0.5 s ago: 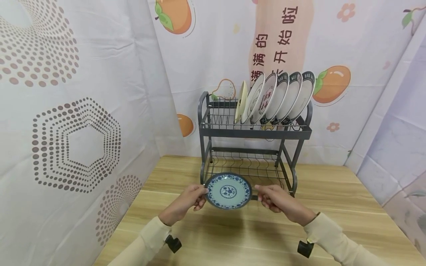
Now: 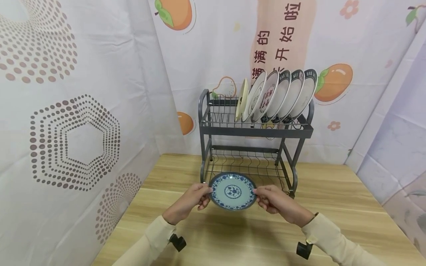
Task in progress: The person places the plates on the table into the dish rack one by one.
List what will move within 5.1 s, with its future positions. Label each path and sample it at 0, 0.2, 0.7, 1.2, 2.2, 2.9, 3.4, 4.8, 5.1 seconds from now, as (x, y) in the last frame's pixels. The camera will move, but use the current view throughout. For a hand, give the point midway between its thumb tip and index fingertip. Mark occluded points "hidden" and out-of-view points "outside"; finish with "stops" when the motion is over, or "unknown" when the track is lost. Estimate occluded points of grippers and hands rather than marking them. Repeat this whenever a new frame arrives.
blue floral patterned plate: (232, 191) (234, 190) (237, 186) (239, 190) (241, 171) (240, 153) (238, 134) (231, 88) (232, 87)
left hand: (209, 196) (209, 194) (209, 181) (198, 136) (198, 130) stops
right hand: (255, 199) (256, 199) (260, 195) (262, 197) (268, 177) (267, 158) (265, 139) (250, 89) (246, 86)

